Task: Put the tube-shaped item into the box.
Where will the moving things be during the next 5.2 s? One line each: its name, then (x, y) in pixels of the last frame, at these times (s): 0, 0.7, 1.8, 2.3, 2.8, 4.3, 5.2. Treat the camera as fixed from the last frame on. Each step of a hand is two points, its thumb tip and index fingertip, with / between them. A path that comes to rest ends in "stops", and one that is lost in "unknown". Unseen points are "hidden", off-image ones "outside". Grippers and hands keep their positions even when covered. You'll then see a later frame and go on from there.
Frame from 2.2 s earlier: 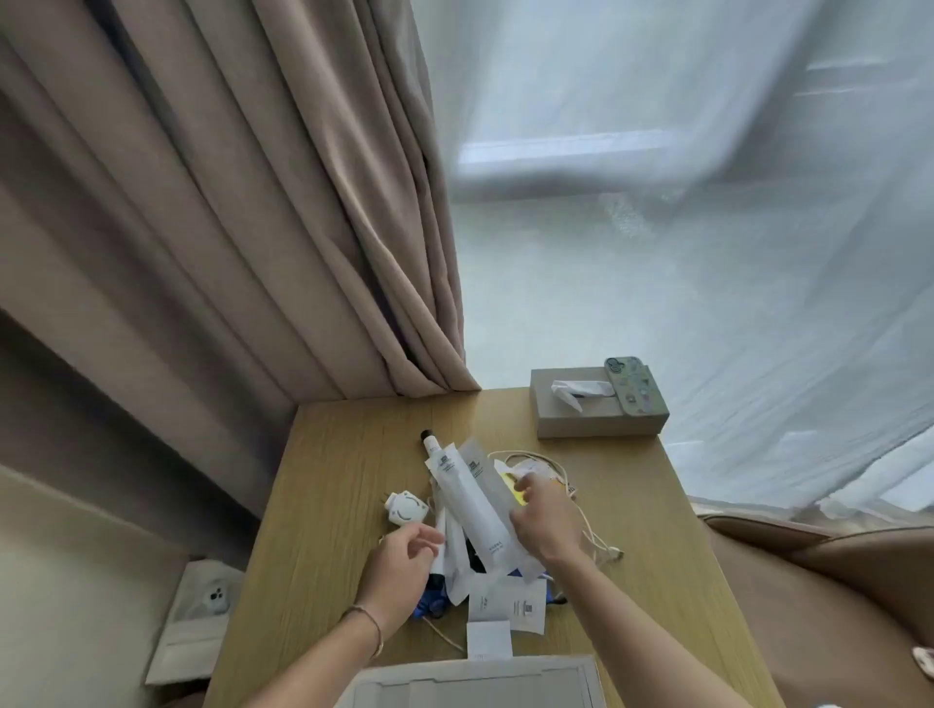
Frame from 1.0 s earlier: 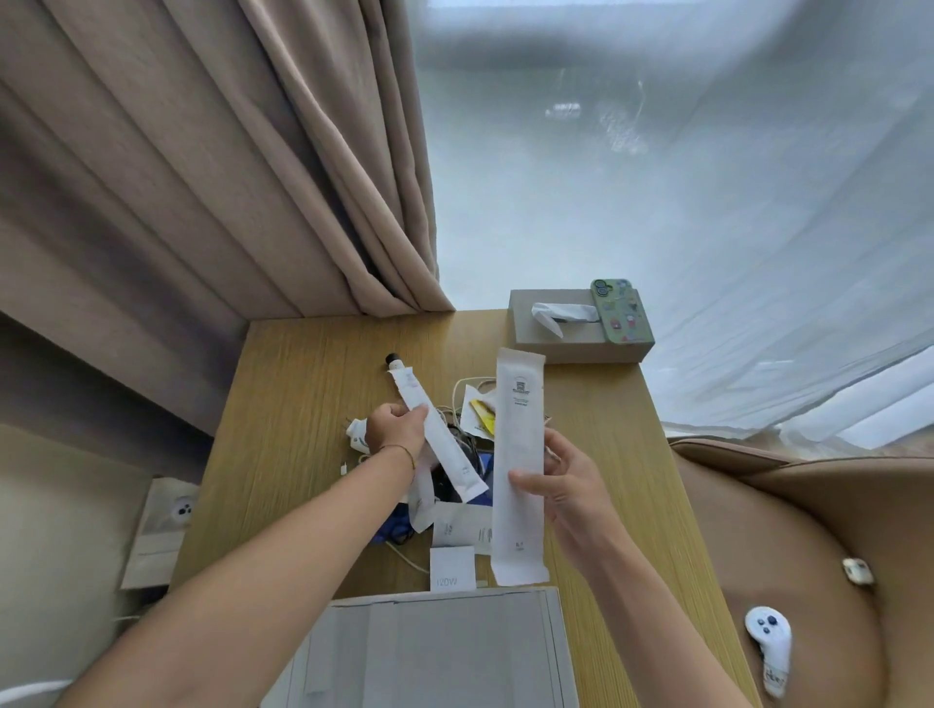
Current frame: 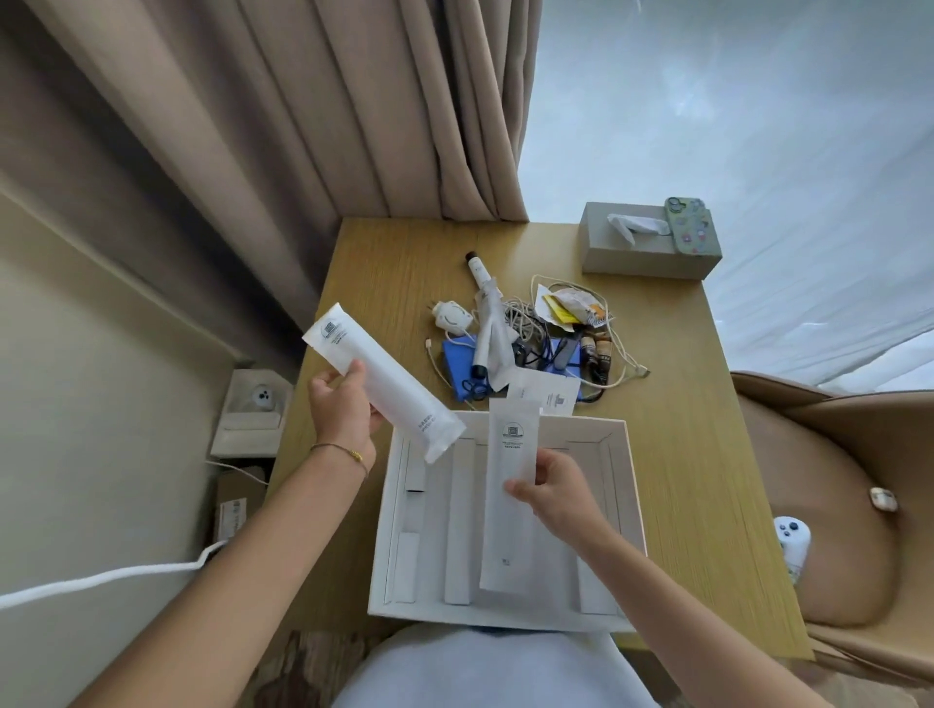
long translucent white amenity packet: (509, 496) (493, 526) (512, 506) stops
long white amenity packet: (384, 382) (425, 462) (528, 524) stops
long white amenity packet: (496, 333) (496, 333) (496, 333) (496, 333) (496, 333) (488, 336) (525, 493)
flat translucent white sachet: (543, 391) (543, 391) (543, 391) (543, 391) (534, 392) (604, 374) (623, 397)
left hand: (358, 364)/(345, 365) (426, 446)/(410, 419) (537, 512)/(521, 504) (509, 484)/(512, 464) (489, 409)/(504, 400) (488, 341)/(481, 314) (505, 505)/(533, 493)
right hand: (504, 482)/(500, 461) (494, 511)/(506, 522) (574, 466)/(566, 479) (564, 369)/(555, 375) (560, 379)/(549, 380) (614, 362)/(616, 362) (631, 390)/(636, 378)

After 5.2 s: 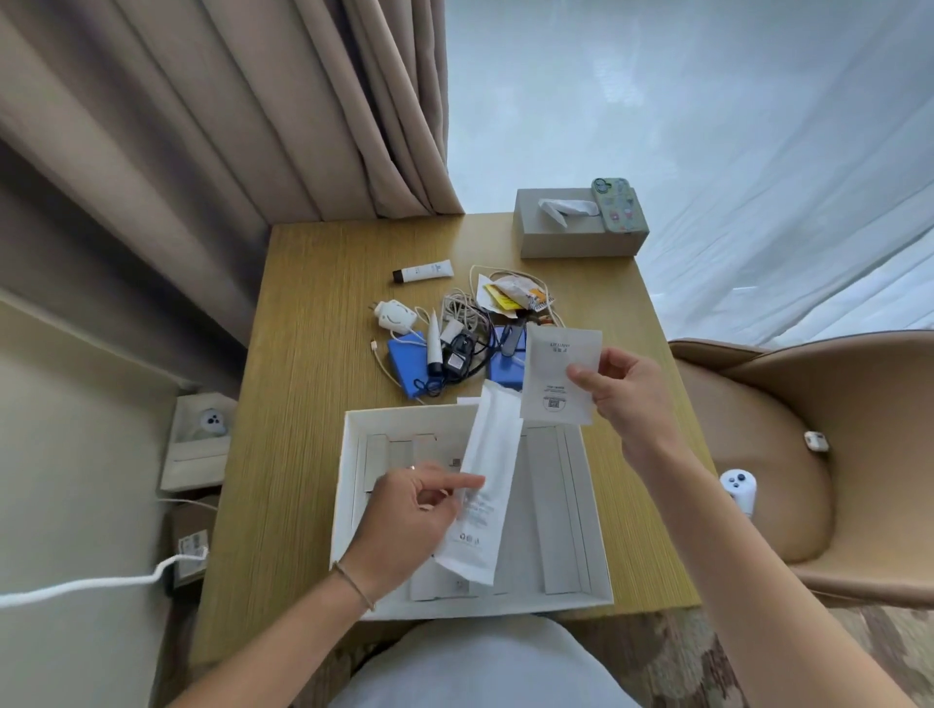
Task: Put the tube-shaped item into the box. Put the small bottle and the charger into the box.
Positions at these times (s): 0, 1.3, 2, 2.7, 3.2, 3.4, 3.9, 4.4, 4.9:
long white amenity packet: (483, 482) (517, 539) (526, 535) stops
flat translucent white sachet: (560, 375) (530, 436) (458, 475) stops
white tube with black cap: (433, 346) (433, 346) (433, 346) (433, 346) (433, 346) (434, 327) (419, 322) (348, 323) (346, 333)
white tube with black cap: (425, 272) (425, 272) (425, 272) (425, 272) (425, 272) (425, 272) (425, 272) (407, 276) (397, 261)
left hand: (456, 496)/(481, 480) (505, 535)/(522, 513) (401, 488)/(420, 464) (394, 387)/(412, 372) (412, 328)/(419, 326) (435, 336)/(424, 325) (416, 319)/(418, 318) (337, 314)/(348, 307) (351, 328)/(355, 319)
right hand: (567, 367)/(570, 355) (542, 423)/(541, 416) (473, 468)/(468, 466) (469, 397)/(481, 416) (469, 308)/(463, 316) (462, 299)/(456, 307) (437, 254)/(430, 259) (416, 278)/(410, 268) (387, 261)/(397, 250)

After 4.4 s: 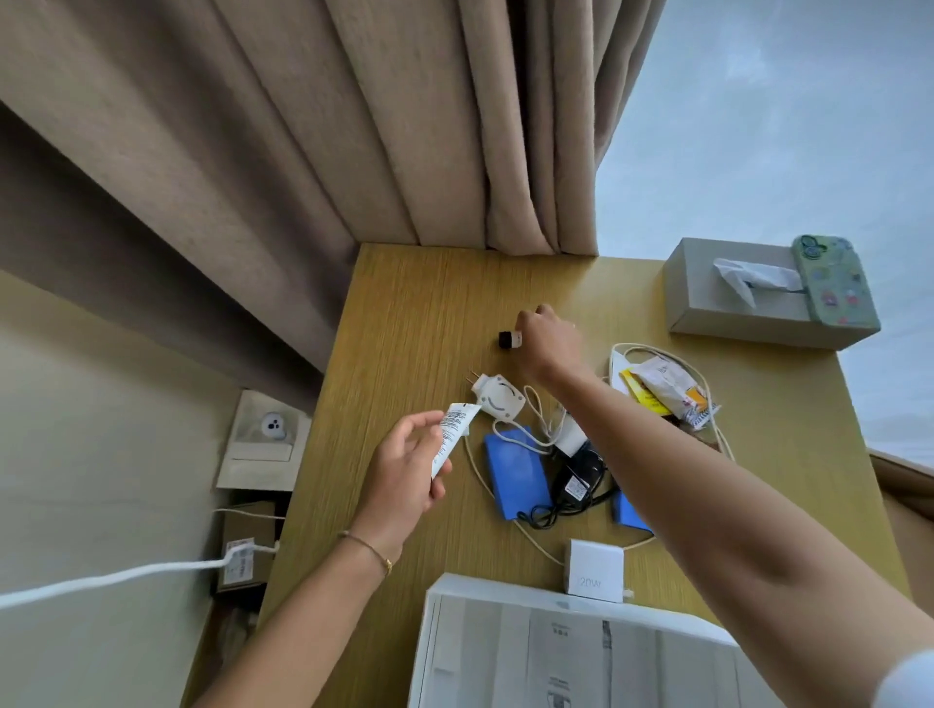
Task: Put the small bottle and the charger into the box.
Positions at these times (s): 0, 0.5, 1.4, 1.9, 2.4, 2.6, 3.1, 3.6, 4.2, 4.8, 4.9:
white tube with black cap: (448, 439) (454, 491) (487, 664) (488, 671) (485, 657) (485, 657) hidden hidden hidden hidden hidden
white tube with black cap: (518, 340) (525, 354) (603, 693) outside (532, 703) outside (474, 660) (476, 665) stops
large white square charger: (595, 571) (595, 571) (595, 571) (595, 571) (595, 571) (595, 571) (595, 571) (597, 570) (600, 569) (600, 551) (616, 540)
left hand: (436, 427)/(451, 414) (462, 495)/(466, 467) (492, 687)/(475, 643) outside/(478, 640) outside/(486, 654) outside/(478, 670) outside/(496, 680) outside/(567, 669) (533, 546)/(560, 526) (537, 491)/(562, 479) (541, 477)/(575, 451)
right hand: (530, 347)/(524, 331) (512, 352)/(527, 338) outside/(589, 705) outside outside (521, 701)/(524, 707) (508, 652)/(493, 630) (600, 639)/(572, 633) (606, 572)/(609, 548) (594, 572)/(623, 545) (603, 555)/(637, 538)

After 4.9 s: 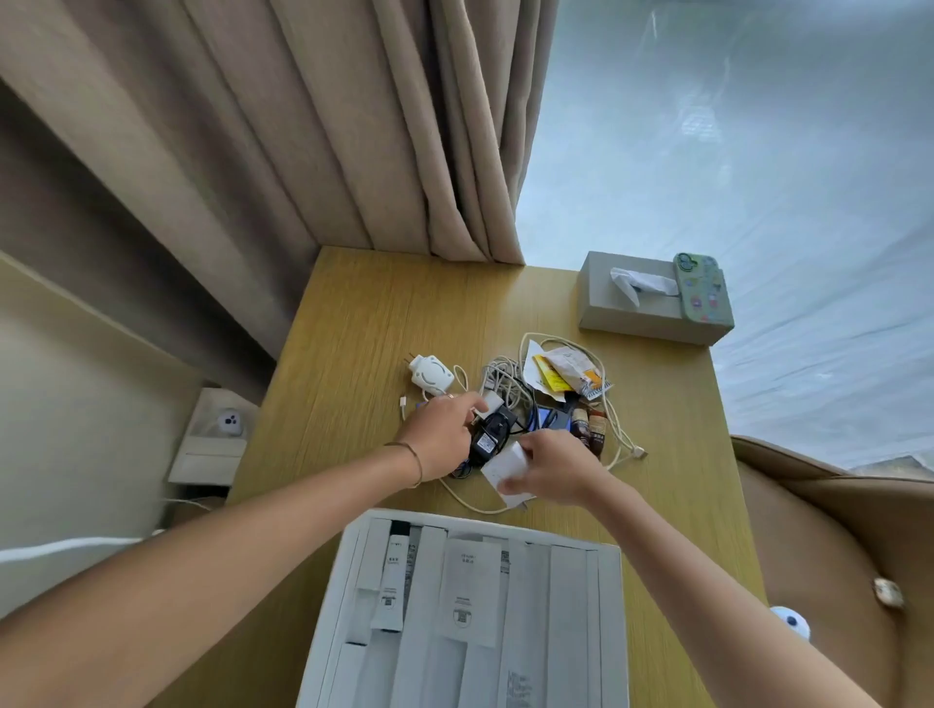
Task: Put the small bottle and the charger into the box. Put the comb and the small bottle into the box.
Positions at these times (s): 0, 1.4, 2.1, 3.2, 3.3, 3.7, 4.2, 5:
large white square charger: (509, 474) (540, 499) (396, 662) hidden hidden (377, 655) stops
small white charger: (489, 403) (441, 388) (328, 531) (395, 653) (410, 675) hidden hidden hidden
left hand: (453, 426)/(483, 409) (461, 412)/(445, 386) (331, 551)/(341, 528) (393, 704)/(404, 650) outside/(426, 670) outside/(443, 696) (503, 636)/(496, 620) (537, 440)/(546, 438)
right hand: (500, 489)/(527, 476) (505, 502)/(512, 466) (387, 658)/(400, 640) (463, 633)/(449, 627) (467, 633)/(454, 627) (503, 627)/(484, 617) (533, 557)/(513, 555) (578, 375)/(576, 353)

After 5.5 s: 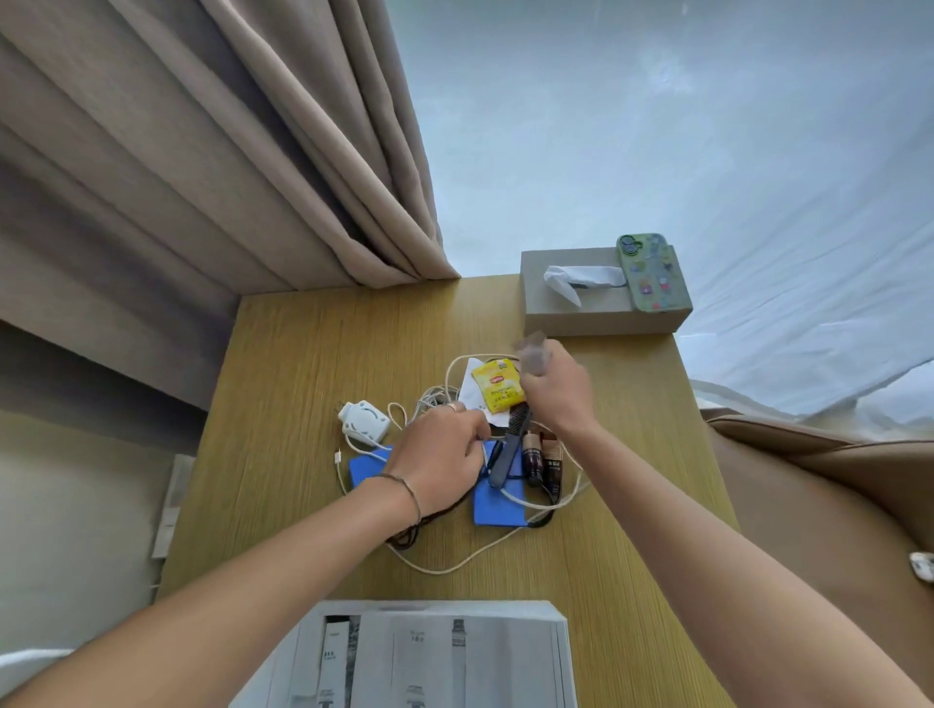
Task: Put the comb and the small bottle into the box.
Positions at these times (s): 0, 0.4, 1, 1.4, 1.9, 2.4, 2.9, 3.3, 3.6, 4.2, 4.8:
white snack packet with striped edge: (533, 355) (572, 400) (585, 425) (584, 445) (511, 614) outside outside outside stops
yellow tea bag packet: (499, 384) (519, 380) (516, 363) (499, 349) (442, 499) (390, 680) outside outside stops
black comb: (511, 441) (511, 441) (511, 441) (511, 441) (511, 441) (511, 441) (511, 441) (511, 441) (511, 441) (511, 441) (549, 391)
left hand: (474, 434)/(486, 431) (501, 389)/(512, 367) (530, 396)/(518, 367) (482, 370)/(508, 346) (435, 503)/(432, 506) (377, 693)/(378, 685) outside outside outside (446, 526)/(468, 513) (454, 435)/(474, 427)
right hand: (532, 379)/(528, 357) (561, 410)/(558, 394) (573, 434)/(564, 411) (571, 447)/(567, 427) (495, 617)/(508, 557) outside outside outside/(461, 690) (467, 691)/(454, 665) (532, 455)/(516, 450) (538, 421)/(528, 417)

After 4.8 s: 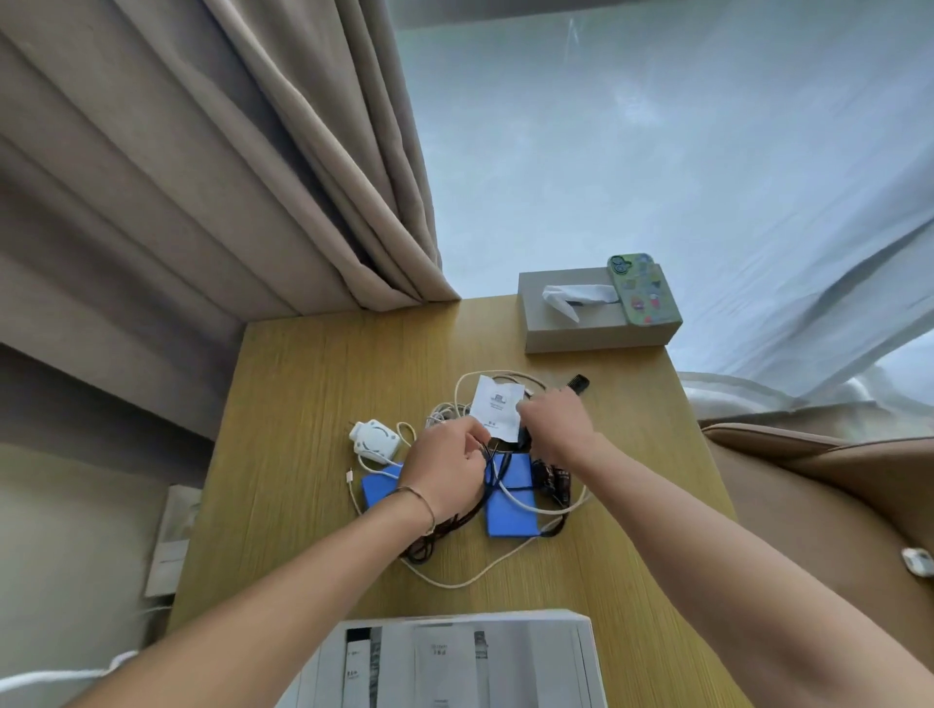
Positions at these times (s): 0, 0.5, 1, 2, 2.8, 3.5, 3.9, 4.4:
black comb: (555, 403) (551, 384) (586, 415) (544, 693) outside outside stops
small white sachet with logo: (496, 407) (496, 407) (516, 409) (467, 506) (375, 697) outside (473, 703) outside
left hand: (470, 447)/(488, 439) (486, 407)/(499, 395) (507, 414)/(500, 363) (459, 511)/(460, 484) (381, 685)/(381, 647) outside/(411, 691) (473, 706)/(456, 670) (424, 664)/(442, 648)
right hand: (546, 433)/(536, 429) (551, 391)/(557, 401) (609, 394)/(600, 409) (544, 539)/(532, 521) (481, 668)/(477, 666) (499, 639)/(482, 656) (523, 682)/(493, 678) (532, 593)/(502, 592)

